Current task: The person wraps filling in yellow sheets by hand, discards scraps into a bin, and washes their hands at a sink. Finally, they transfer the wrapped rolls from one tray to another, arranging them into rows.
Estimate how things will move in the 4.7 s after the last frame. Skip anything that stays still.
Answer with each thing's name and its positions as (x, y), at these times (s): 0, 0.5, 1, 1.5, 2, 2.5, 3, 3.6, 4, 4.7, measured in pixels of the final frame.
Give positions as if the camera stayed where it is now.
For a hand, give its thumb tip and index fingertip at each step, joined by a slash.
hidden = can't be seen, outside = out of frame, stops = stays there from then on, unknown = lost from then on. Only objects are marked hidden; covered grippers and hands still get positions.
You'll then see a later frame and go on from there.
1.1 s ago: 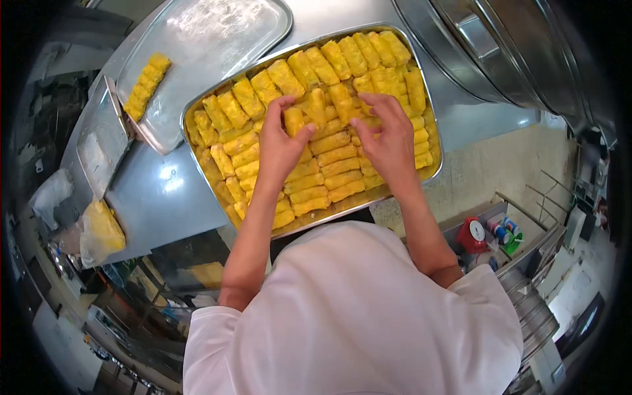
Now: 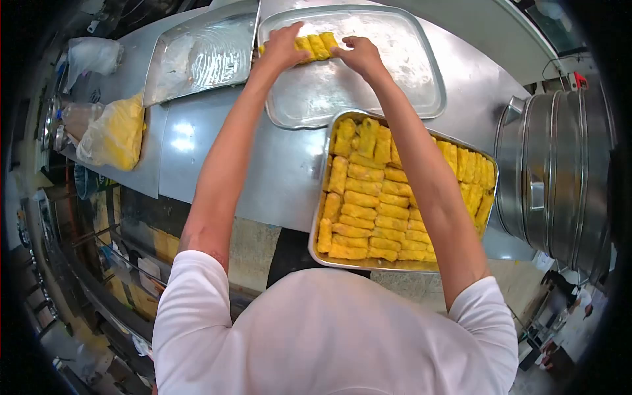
yellow wrapped roll: (304, 48) (311, 52) (358, 92) (408, 181) (377, 180) stops
pair of yellow wrapped rolls: (324, 44) (325, 42) (427, 98) (434, 191) (413, 181) (391, 179) (407, 178) stops
yellow wrapped roll: (263, 50) (263, 50) (263, 50) (263, 50) (263, 50) (263, 50) (265, 55) (268, 61) (270, 65) (272, 66)
pair of yellow wrapped rolls: (288, 53) (288, 53) (288, 53) (288, 53) (288, 53) (288, 53) (288, 51) (281, 53) (287, 50) (305, 55)
left hand: (306, 48)/(299, 21) (309, 60)/(320, 23) (368, 112)/(381, 51) (414, 200)/(433, 170) (394, 190)/(388, 159) (368, 183)/(357, 157) (276, 64)/(279, 40) (280, 65)/(288, 37) (277, 59)/(288, 40) (263, 64)/(274, 50)
right hand: (331, 47)/(345, 42) (311, 50)/(323, 42) (423, 92)/(423, 80) (452, 196)/(453, 184) (427, 199)/(427, 183) (402, 195)/(403, 177) (291, 64)/(292, 40) (281, 65)/(290, 39) (278, 64)/(289, 35) (304, 52)/(302, 43)

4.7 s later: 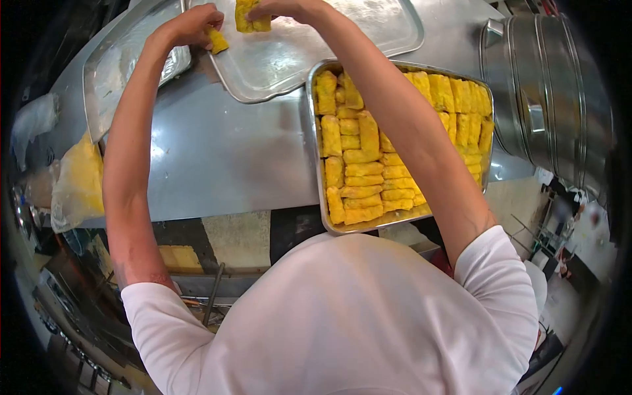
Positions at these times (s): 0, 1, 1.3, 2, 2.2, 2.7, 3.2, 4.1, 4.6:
yellow wrapped roll: (216, 40) (359, 115) (433, 175) (393, 149) (379, 141) (392, 157) stops
pair of yellow wrapped rolls: (253, 15) (431, 143) (431, 173) (391, 149) (392, 149) (415, 152) stops
left hand: (205, 41)/(214, 22) (363, 76)/(353, 53) (420, 160)/(408, 111) (376, 154)/(363, 122) (363, 143)/(349, 117) (382, 154)/(375, 133) (409, 166)/(410, 145) (439, 273)/(451, 257) (444, 303)/(451, 292)
right hand: (251, 12)/(245, 2) (425, 139)/(429, 108) (442, 152)/(429, 116) (391, 157)/(398, 135) (394, 158)/(401, 138) (481, 195)/(479, 177) (475, 180)/(475, 166) (450, 280)/(457, 268) (445, 303)/(456, 295)

